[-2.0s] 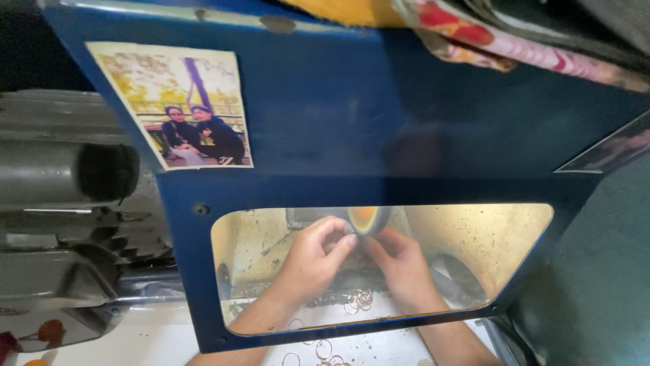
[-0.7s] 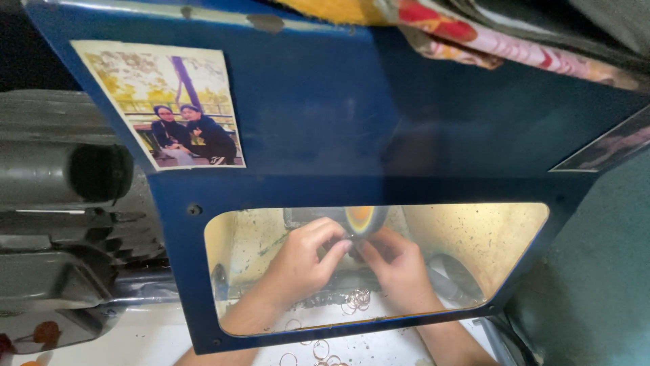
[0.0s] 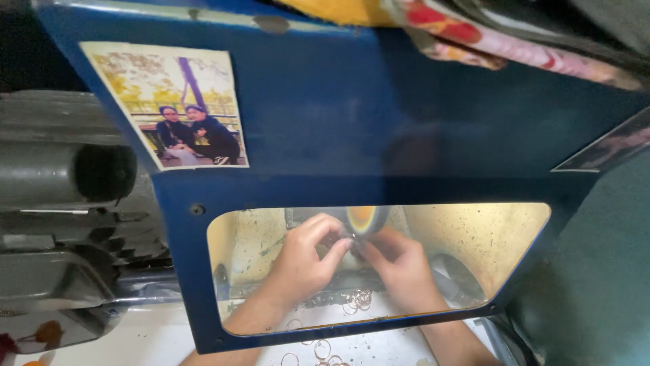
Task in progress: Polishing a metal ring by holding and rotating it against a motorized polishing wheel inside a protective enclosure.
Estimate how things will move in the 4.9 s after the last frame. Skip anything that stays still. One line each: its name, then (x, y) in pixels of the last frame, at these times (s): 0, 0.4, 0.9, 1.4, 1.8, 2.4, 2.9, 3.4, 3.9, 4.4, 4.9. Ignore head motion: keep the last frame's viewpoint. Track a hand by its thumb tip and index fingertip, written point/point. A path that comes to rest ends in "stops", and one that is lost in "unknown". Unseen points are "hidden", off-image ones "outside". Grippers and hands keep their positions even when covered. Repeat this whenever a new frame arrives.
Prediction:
left hand: (349, 241)/(343, 244) (346, 236)/(347, 244) (350, 236)/(355, 241) (346, 245)/(344, 245) (348, 236)/(354, 248) (351, 241)/(353, 246) (342, 233)/(348, 244) (341, 233)/(348, 243) (331, 229)/(333, 240) (331, 227)/(334, 241) (335, 232)/(336, 240)
right hand: (356, 244)/(352, 238) (354, 237)/(348, 235) (359, 239)/(352, 233) (362, 248)/(357, 239) (357, 236)/(349, 237) (360, 241)/(356, 234) (357, 237)/(349, 236) (356, 238)/(349, 234) (363, 291)/(352, 285) (371, 287)/(347, 282) (313, 326)/(295, 326)

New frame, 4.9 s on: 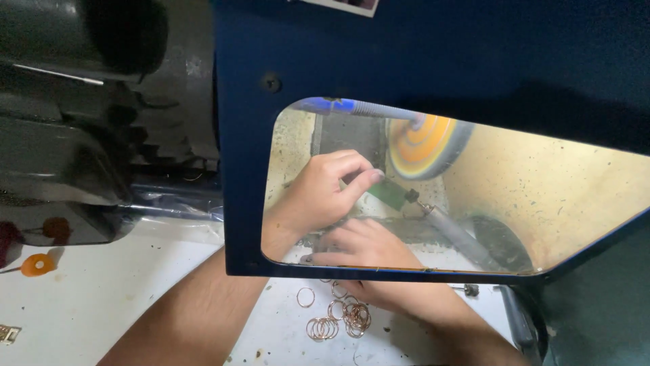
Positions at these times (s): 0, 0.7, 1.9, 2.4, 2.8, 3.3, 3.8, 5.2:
thin metal ring: hidden hidden (390, 184) (393, 181) (392, 180) (390, 180) (383, 185) (374, 166)
left hand: (377, 174)/(374, 183) (376, 174)/(369, 187) (387, 183)/(388, 191) (389, 180)/(385, 197) (389, 178)/(387, 194) (387, 179)/(384, 194) (381, 189)/(376, 196) (370, 171)/(367, 180)
right hand: (333, 268)/(314, 265) (346, 243)/(352, 238) (387, 184)/(372, 188) (396, 184)/(380, 189) (394, 181)/(378, 187) (394, 184)/(379, 190) (379, 199)/(375, 186) (376, 201)/(374, 185)

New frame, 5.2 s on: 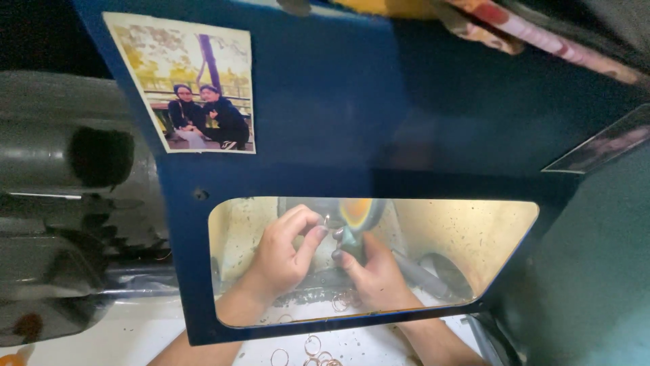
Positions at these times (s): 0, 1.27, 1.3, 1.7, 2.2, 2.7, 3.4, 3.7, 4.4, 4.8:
thin metal ring: (326, 222) (345, 232) (345, 231) (347, 232) (349, 234) (355, 248) (352, 236) (350, 239) (355, 248) (348, 235)
left hand: (323, 226)/(322, 234) (339, 234)/(340, 246) (340, 234)/(340, 245) (341, 235)/(342, 248) (342, 238)/(343, 249) (347, 253)/(353, 258) (345, 240)/(346, 250) (345, 241)/(350, 253) (347, 254)/(354, 266) (346, 239)/(358, 248)
right hand: (337, 251)/(335, 236) (352, 237)/(341, 238) (353, 236)/(341, 237) (353, 237)/(343, 238) (353, 238)/(342, 240) (355, 249)/(347, 239) (353, 239)/(344, 245) (352, 242)/(343, 238) (359, 252)/(357, 246) (357, 238)/(347, 245)

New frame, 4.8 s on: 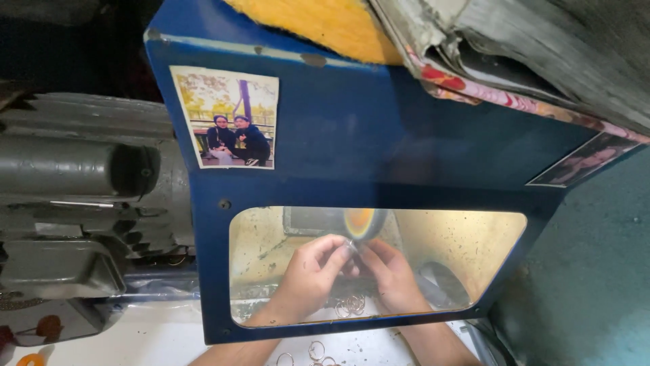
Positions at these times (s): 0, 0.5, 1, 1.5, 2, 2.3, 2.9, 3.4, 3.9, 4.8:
left hand: (349, 247)/(361, 256) (343, 250)/(345, 255) (347, 242)/(354, 247) (347, 255)/(343, 258) (347, 249)/(344, 256) (352, 243)/(350, 250) (350, 245)/(353, 247) (347, 251)/(344, 251) stops
right hand: (360, 247)/(350, 253) (358, 253)/(356, 241) (357, 244)/(348, 241) (357, 254)/(354, 247) (356, 248)/(350, 239) (358, 244)/(351, 242) (358, 246)/(352, 237) (359, 250)/(352, 241) (359, 256)/(354, 245) (353, 248)/(348, 241)

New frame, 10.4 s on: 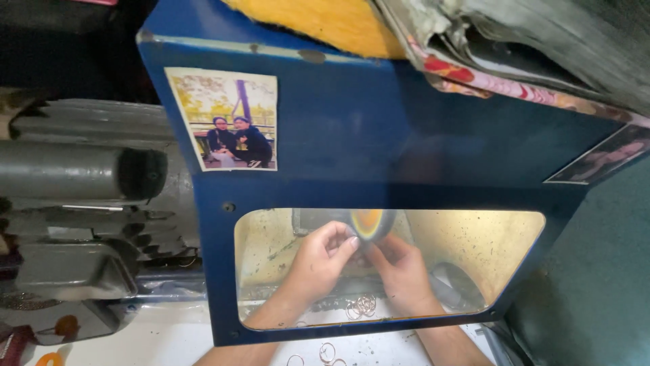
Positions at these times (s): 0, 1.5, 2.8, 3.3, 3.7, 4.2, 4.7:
thin metal ring: (360, 239) (362, 248) (357, 238) (364, 244) (360, 239) (363, 255) hidden
left hand: (357, 240)/(359, 243) (358, 257)/(353, 254) (356, 241)/(360, 241) (358, 249)/(360, 255) (354, 241)/(362, 246) (357, 256)/(357, 254) (341, 239)/(346, 231)
right hand: (362, 244)/(357, 241) (369, 251)/(366, 247) (363, 242)/(354, 238) (367, 246)/(361, 248) (365, 241)/(358, 239) (370, 261)/(370, 254) (374, 287)/(363, 284)

